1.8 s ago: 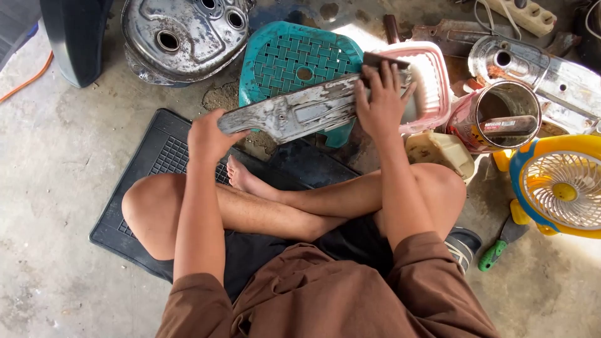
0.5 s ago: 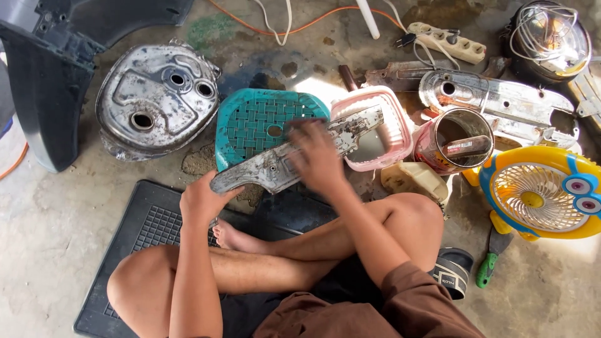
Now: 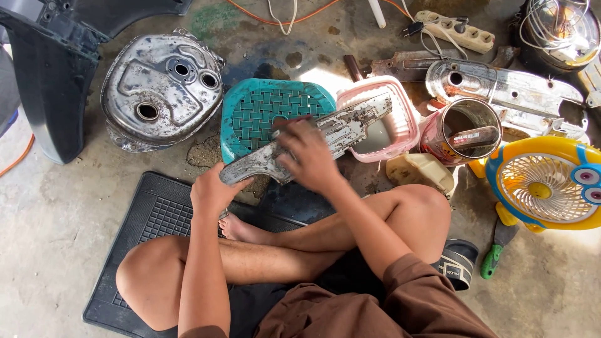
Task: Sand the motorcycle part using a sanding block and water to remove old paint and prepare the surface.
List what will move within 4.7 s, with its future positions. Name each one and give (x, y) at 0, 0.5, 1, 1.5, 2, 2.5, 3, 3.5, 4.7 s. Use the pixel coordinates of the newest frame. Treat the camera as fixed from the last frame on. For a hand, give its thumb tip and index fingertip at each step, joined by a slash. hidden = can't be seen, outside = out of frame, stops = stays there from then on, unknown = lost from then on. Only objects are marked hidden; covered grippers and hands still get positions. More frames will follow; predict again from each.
long metal chain guard with peeling paint: (296, 150) (288, 151) (305, 143) (304, 143) (305, 141) (305, 139) (306, 139) (289, 149) (285, 152)
dark red-brown sanding block: (293, 123) (294, 125) (280, 134) (272, 141) (270, 141) (280, 135) (286, 131) (296, 126) (295, 129)
right hand: (276, 157)/(278, 137) (277, 162)/(278, 137) (266, 173)/(268, 149) (258, 183)/(258, 156) (254, 186)/(256, 155) (256, 180)/(267, 149) (261, 171)/(271, 146) (271, 162)/(282, 142) (283, 154)/(283, 149)

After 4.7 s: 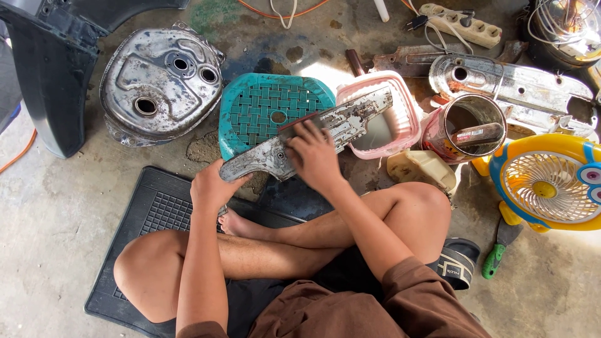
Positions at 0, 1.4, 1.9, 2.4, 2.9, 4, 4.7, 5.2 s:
long metal chain guard with peeling paint: (289, 148) (295, 149) (299, 152) (279, 129) (286, 134) (301, 126) (285, 138) (290, 133)
dark red-brown sanding block: (300, 125) (328, 110) (433, 103) (365, 134) (386, 121) (276, 134) (351, 78) (348, 74)
left hand: (250, 179)/(224, 161) (252, 180)/(229, 167) (243, 180)/(221, 166) (227, 174)/(199, 176) (230, 183)/(206, 200) (235, 188)/(210, 204) (236, 189)/(208, 207) (239, 186)/(213, 202)
right hand: (287, 151)/(288, 145) (317, 134)/(316, 124) (433, 97)/(449, 100) (371, 139)/(362, 128) (388, 120)/(393, 115) (265, 190)/(257, 151) (332, 107)/(336, 81) (327, 106)/(331, 83)

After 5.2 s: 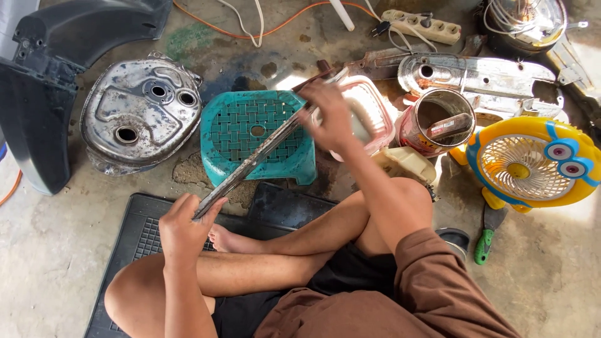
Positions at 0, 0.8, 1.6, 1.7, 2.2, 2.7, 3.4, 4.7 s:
dark red-brown sanding block: (313, 84) (278, 106) (257, 124) (232, 151) (379, 88) (345, 128) (355, 99) (334, 103)
left hand: (224, 202)/(198, 220) (214, 204)/(189, 222) (219, 201)/(193, 224) (216, 202)/(194, 221) (203, 205)/(184, 227) (222, 198)/(209, 208) (216, 196)/(202, 175) (206, 197)/(198, 170)
right hand: (297, 116)/(299, 94) (270, 143)/(266, 119) (244, 173)/(244, 140) (229, 202)/(222, 168) (395, 81)/(384, 86) (345, 137)/(343, 132) (355, 111)/(348, 93) (333, 119)/(323, 118)

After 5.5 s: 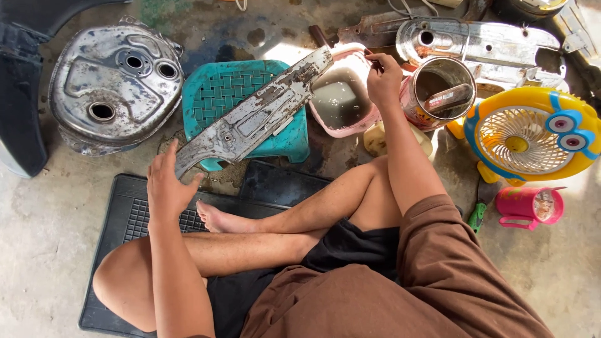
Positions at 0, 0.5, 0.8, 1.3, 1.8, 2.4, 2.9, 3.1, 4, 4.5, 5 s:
dark red-brown sanding block: (374, 62) (334, 97) (341, 93) (333, 69) (338, 68) (337, 72) (341, 67) (343, 71) (350, 62) (343, 70) (350, 72)
left hand: (200, 174)/(175, 140) (246, 170)/(220, 133) (244, 166)/(225, 133) (239, 165)/(228, 133) (239, 167)/(229, 136) (242, 168)/(233, 138) (241, 170)/(231, 139) stops
right hand: (376, 69)/(365, 58) (336, 104)/(329, 96) (342, 92)/(338, 82) (337, 82)/(320, 77) (338, 80)/(320, 79) (335, 92)/(314, 89) (337, 85)/(317, 85) (346, 86)/(322, 79) (342, 76)/(328, 81) (340, 84)/(321, 87) (345, 84)/(326, 83)

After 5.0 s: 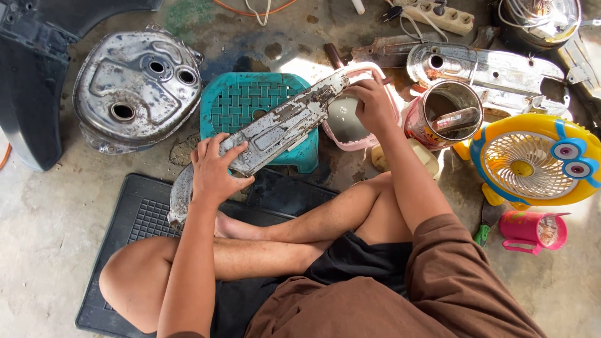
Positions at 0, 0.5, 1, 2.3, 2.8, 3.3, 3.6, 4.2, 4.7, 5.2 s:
dark red-brown sanding block: (366, 85) (363, 96) (350, 119) (361, 82) (357, 83) (359, 80) (355, 86) (350, 86) (359, 79) (350, 85)
right hand: (360, 96)/(342, 94) (366, 99)/(356, 87) (345, 114)/(347, 104) (352, 95)/(340, 95) (345, 95)/(335, 96) (347, 92)/(337, 95) (339, 104)/(332, 103) (342, 102)/(331, 102) (362, 92)/(344, 90) (338, 106)/(325, 108)

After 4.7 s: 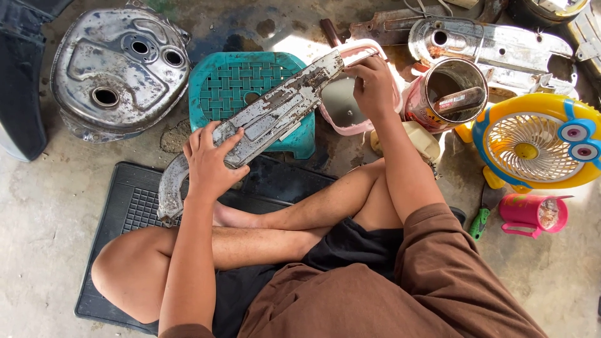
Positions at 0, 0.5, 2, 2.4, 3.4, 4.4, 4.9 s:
long metal chain guard with peeling paint: (254, 124) (255, 126) (252, 126) (252, 127) (252, 127) (268, 116) (258, 103)
dark red-brown sanding block: (359, 61) (349, 67) (344, 63) (333, 70) (313, 73) (310, 62) (266, 91)
left hand: (246, 166)/(243, 133) (248, 167)/(244, 134) (245, 168)/(240, 136) (244, 166)/(239, 133) (245, 167)/(240, 132) (225, 154)/(183, 135) (218, 153)/(177, 130)
right hand: (361, 76)/(343, 73) (336, 90)/(323, 93) (345, 75)/(334, 65) (325, 103)/(313, 75) (313, 103)/(296, 89) (287, 92)/(288, 73) (250, 130)/(251, 105)

